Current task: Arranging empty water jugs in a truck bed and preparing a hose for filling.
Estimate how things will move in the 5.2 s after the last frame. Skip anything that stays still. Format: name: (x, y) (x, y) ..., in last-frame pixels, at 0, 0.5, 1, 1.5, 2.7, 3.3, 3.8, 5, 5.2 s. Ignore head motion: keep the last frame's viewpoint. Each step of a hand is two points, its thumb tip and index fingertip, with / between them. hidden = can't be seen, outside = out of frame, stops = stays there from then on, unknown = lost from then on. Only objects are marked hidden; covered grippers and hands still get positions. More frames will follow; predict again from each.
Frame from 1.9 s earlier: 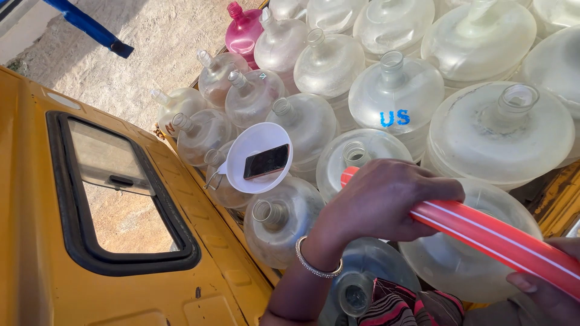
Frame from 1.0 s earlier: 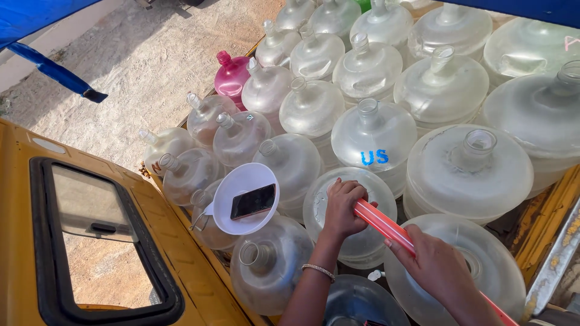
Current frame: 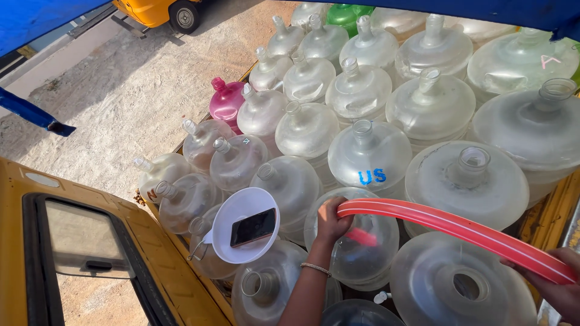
red hose with white stripes: (449, 223) (426, 221) (425, 221) (424, 221) (424, 220) (429, 220) stops
black smartphone with reddish case: (253, 227) (253, 227) (253, 227) (253, 227) (253, 227) (253, 227) (251, 217) (260, 217) (265, 217)
left hand: (355, 209)/(348, 206) (356, 196)/(350, 200) (363, 202)/(361, 202) (369, 202)/(360, 204) (345, 218)/(338, 193) (261, 238)/(266, 200) (270, 238)/(258, 206) (270, 232)/(260, 200) (268, 222)/(266, 201)
right hand: (511, 256)/(525, 249) (471, 255)/(484, 246) (455, 249)/(479, 246) (461, 251)/(487, 249) (468, 254)/(493, 253) (474, 254)/(500, 249) stops

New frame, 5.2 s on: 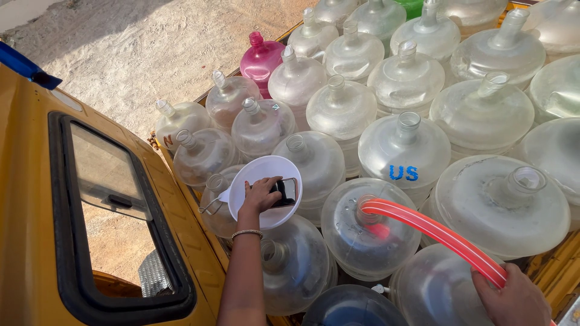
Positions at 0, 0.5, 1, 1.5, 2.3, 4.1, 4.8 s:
red hose with white stripes: (438, 232) (432, 228) (443, 228) (437, 226) (429, 227) (534, 251) (440, 267)
left hand: (279, 198)/(280, 178) (343, 193)/(333, 166) (394, 209)/(389, 203) (381, 204)/(378, 200) (385, 195)/(373, 197) (385, 189)/(380, 188) (377, 179)/(370, 181)
right hand: (474, 273)/(500, 276) (470, 269)/(493, 271) (467, 261)/(492, 265) (461, 260)/(484, 259) (458, 260)/(477, 267) unknown

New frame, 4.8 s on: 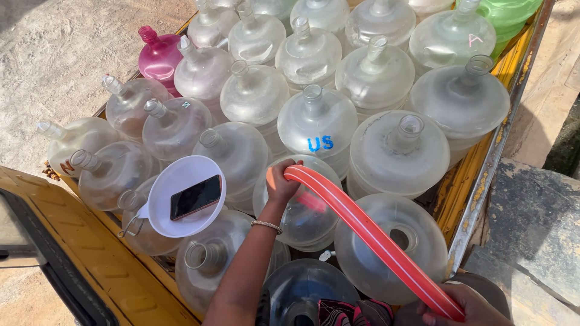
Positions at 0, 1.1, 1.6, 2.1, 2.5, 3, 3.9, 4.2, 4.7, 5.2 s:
red hose with white stripes: (370, 232) (365, 223) (365, 221) (369, 220) (355, 208) (356, 207) (356, 216) (358, 218) (395, 242) (412, 190)
left hand: (301, 166)/(296, 169) (313, 166)/(301, 176) (312, 168)/(301, 176) (319, 180)/(301, 174) (315, 188)/(304, 172) (317, 173)/(302, 176) (314, 171)/(303, 176) stops
right hand: (421, 310)/(421, 299) (389, 274)/(400, 274) (392, 273)/(406, 272) (397, 270)/(411, 272) (382, 245)/(398, 244) (384, 245)/(399, 238) (382, 254)/(398, 251) (383, 257)/(403, 238) (475, 320)/(493, 308) (492, 231)/(507, 236)

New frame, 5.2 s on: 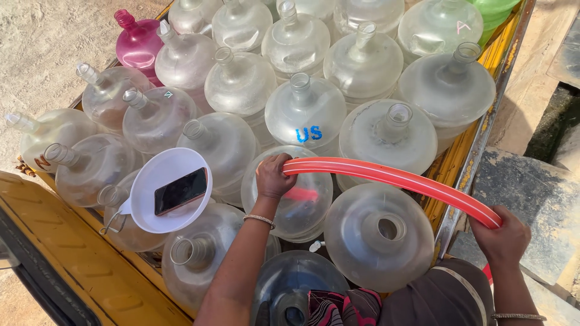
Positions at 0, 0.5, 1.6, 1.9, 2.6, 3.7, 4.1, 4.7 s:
red hose with white stripes: (397, 177) (371, 190) stops
right hand: (471, 215)/(484, 219) (434, 230)/(445, 218) (418, 229)/(433, 217) stops

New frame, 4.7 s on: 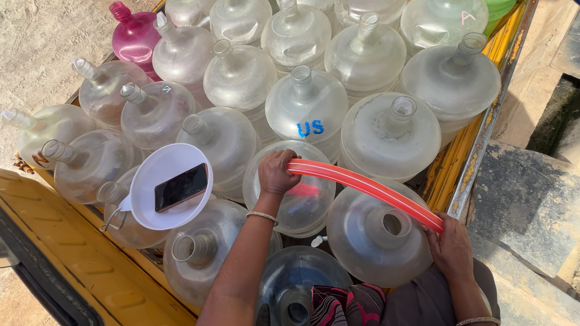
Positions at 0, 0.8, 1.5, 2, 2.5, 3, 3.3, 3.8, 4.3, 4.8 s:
red hose with white stripes: (370, 187) (367, 185) (363, 182) (360, 181) (363, 183) (363, 184) (363, 184) (372, 176) stops

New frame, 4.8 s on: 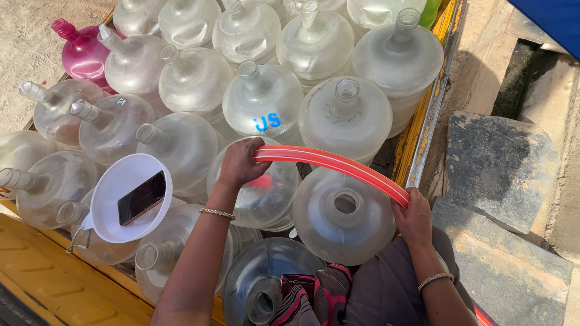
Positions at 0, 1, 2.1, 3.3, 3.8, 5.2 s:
red hose with white stripes: (337, 163) (330, 163) (313, 160) (307, 162) stops
left hand: (268, 158)/(260, 152) (260, 154)/(243, 158) stops
right hand: (391, 197)/(404, 194) (390, 198)/(404, 198) (351, 179)/(364, 172) (334, 181)/(356, 179) stops

